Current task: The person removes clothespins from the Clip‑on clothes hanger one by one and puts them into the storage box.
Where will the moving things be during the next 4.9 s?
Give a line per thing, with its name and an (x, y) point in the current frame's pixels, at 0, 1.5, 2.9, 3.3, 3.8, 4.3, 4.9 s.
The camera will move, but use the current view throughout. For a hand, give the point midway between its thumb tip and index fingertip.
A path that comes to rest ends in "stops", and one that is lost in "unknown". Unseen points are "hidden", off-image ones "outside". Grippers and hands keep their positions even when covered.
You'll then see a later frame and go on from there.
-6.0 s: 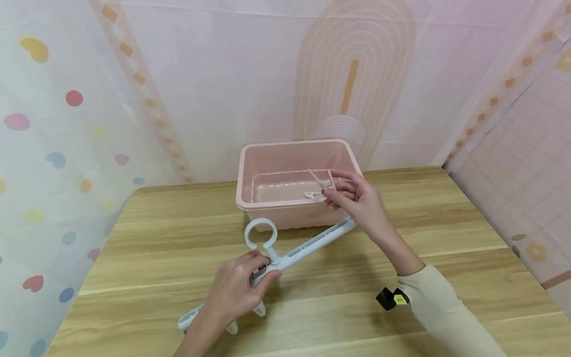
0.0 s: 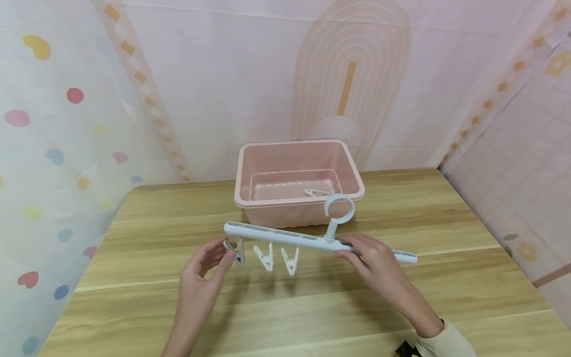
gray clothespin: (236, 252) (226, 246) (228, 254) (214, 249) (210, 221) (228, 201) (245, 191)
left hand: (219, 245) (216, 247) (224, 257) (213, 251) (201, 223) (217, 203) (234, 195)

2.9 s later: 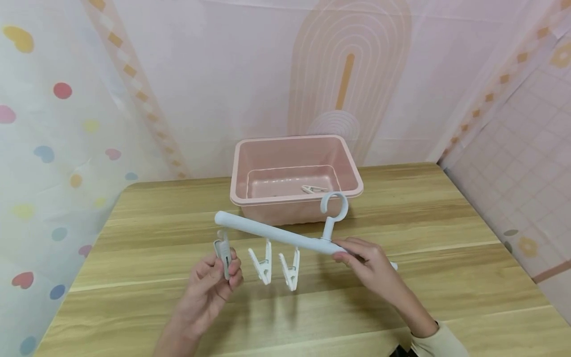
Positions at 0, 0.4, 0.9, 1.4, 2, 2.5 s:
gray clothespin: (224, 255) (209, 251) (205, 222) (223, 200) (240, 190) (249, 185)
left hand: (219, 258) (208, 252) (195, 224) (212, 203) (229, 194) (237, 188)

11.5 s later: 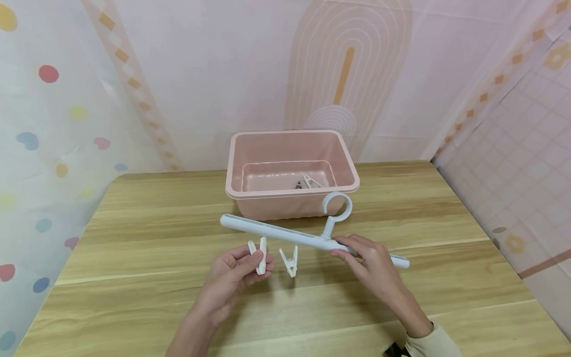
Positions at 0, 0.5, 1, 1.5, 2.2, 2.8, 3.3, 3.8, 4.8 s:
white clothespin: (259, 257) (259, 255) (253, 255) (243, 255) (249, 251) (246, 244) (251, 222) (261, 201) (274, 181)
left hand: (255, 251) (254, 251) (248, 253) (237, 254) (242, 252) (237, 247) (237, 224) (247, 202) (260, 179)

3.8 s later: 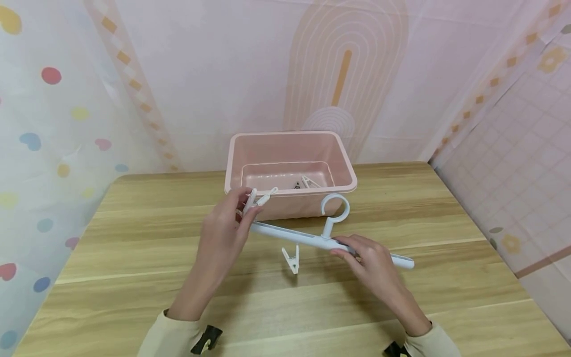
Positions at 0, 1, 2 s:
white clothespin: (259, 200) (272, 181) (286, 163)
left hand: (245, 202) (259, 178) (263, 165)

